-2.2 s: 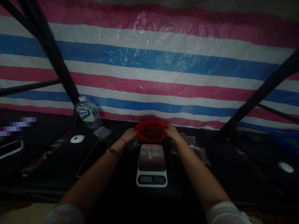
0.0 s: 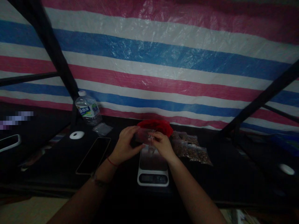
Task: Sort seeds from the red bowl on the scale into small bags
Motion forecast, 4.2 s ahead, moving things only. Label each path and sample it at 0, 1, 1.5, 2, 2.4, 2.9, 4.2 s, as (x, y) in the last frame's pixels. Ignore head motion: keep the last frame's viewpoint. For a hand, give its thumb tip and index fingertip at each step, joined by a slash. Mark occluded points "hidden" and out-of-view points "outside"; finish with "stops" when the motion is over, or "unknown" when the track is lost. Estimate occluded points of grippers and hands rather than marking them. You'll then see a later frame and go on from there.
small clear plastic cup: (151, 150) (150, 146) (145, 128) (148, 133) (148, 132) (144, 128) (144, 128)
left hand: (143, 144)/(140, 128) (154, 152)/(155, 143) (147, 131)/(147, 123) (150, 136)/(151, 130) (151, 135)/(151, 129) (146, 129)/(144, 122) (145, 130)/(144, 123)
right hand: (149, 139)/(147, 134) (151, 135)/(148, 132) (150, 135)/(148, 135) (153, 129)/(150, 129) (151, 131)/(148, 129) (154, 131)/(149, 131) (153, 138)/(149, 134)

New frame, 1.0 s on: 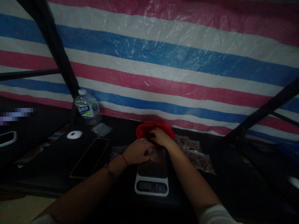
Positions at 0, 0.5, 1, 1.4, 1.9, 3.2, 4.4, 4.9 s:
small clear plastic cup: (149, 151) (146, 131) (149, 137) (148, 136) (144, 131) (144, 131) (147, 135) (148, 136)
left hand: (154, 158)/(155, 148) (148, 134)/(148, 126) (150, 139)/(152, 133) (151, 138)/(152, 132) (146, 132)/(145, 125) (146, 133)/(144, 125) (148, 138)/(149, 131) (150, 139)/(150, 134)
right hand: (151, 138)/(148, 135) (150, 138)/(148, 139) (154, 133)/(150, 132) (152, 134)/(149, 132) (155, 135)/(150, 134) (153, 142)/(149, 137) (154, 136)/(150, 136) (151, 135)/(147, 133)

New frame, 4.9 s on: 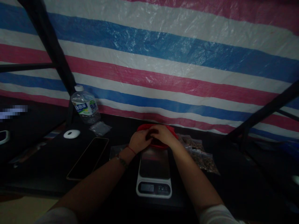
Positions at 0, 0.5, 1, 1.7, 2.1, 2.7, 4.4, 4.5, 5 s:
small clear plastic cup: (149, 135) (149, 134) (147, 132) (145, 131) (144, 131) (145, 131) (148, 134) stops
left hand: (152, 138)/(152, 133) (151, 136)/(150, 129) (149, 134)/(148, 126) (148, 132)/(146, 123) (147, 132)/(146, 124) (147, 131)/(146, 124) (149, 137)/(150, 129) stops
right hand: (152, 134)/(148, 132) (156, 129)/(152, 129) (157, 145)/(154, 137) (155, 131)/(152, 130) (148, 138)/(146, 133) (150, 135)/(149, 134) (157, 136)/(153, 134) stops

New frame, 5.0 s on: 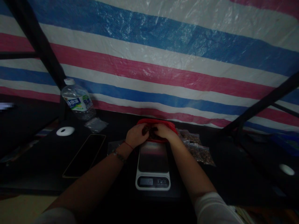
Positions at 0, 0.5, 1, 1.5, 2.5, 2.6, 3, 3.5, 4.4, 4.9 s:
right hand: (155, 132)/(151, 130) (154, 133)/(151, 132) (156, 132)/(152, 131) (152, 130)/(147, 129) (155, 138)/(152, 131) (153, 139)/(149, 130) (155, 132)/(150, 132) (156, 131)/(152, 132) stops

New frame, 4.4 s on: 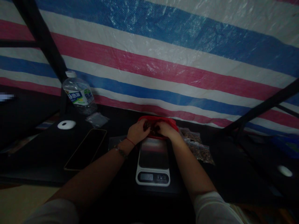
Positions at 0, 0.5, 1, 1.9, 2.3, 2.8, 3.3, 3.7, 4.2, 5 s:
small clear plastic cup: (147, 126) (149, 127) (150, 129) (149, 125) (153, 128) (156, 132) (157, 134) (156, 136) (156, 149) (156, 149)
left hand: (150, 128)/(148, 122) (151, 130)/(150, 123) (152, 132)/(151, 126) (151, 130)/(150, 120) (154, 132)/(154, 121) (157, 137)/(157, 126) (157, 138)/(156, 127) (156, 140)/(157, 129) (147, 149)/(148, 132) (138, 132)/(133, 118)
right hand: (159, 131)/(154, 129) (159, 130)/(155, 129) (154, 127)/(150, 126) (161, 122)/(156, 122) (166, 133)/(162, 126) (163, 133)/(160, 131) (163, 134)/(160, 132) (166, 133)/(162, 130) stops

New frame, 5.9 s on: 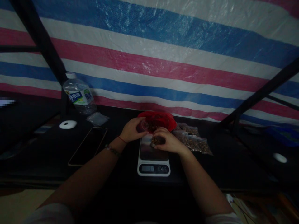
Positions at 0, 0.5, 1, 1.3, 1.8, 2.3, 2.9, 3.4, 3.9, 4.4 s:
small clear zip bag: (143, 126) (149, 133) (150, 134) (149, 133) (135, 121) (131, 119) (135, 119) (134, 116) (135, 121) (135, 121)
small clear plastic cup: (156, 141) (159, 132) (157, 133) (156, 132) (159, 134) (154, 142) stops
left hand: (148, 133)/(146, 119) (154, 141)/(154, 128) (155, 142)/(154, 130) (155, 142)/(155, 129) (141, 123)/(139, 115) (136, 121)/(134, 117) (138, 122)/(137, 120) (139, 117)/(136, 116) (140, 122)/(137, 122) (138, 123)/(136, 122)
right hand: (155, 148)/(153, 138) (157, 136)/(157, 126) (157, 136)/(155, 128) (156, 136)/(155, 125) (159, 138)/(157, 128) (163, 130)/(160, 124) (169, 120)/(171, 116) (169, 115)/(167, 109) (155, 123)/(151, 124) (145, 126)/(145, 122)

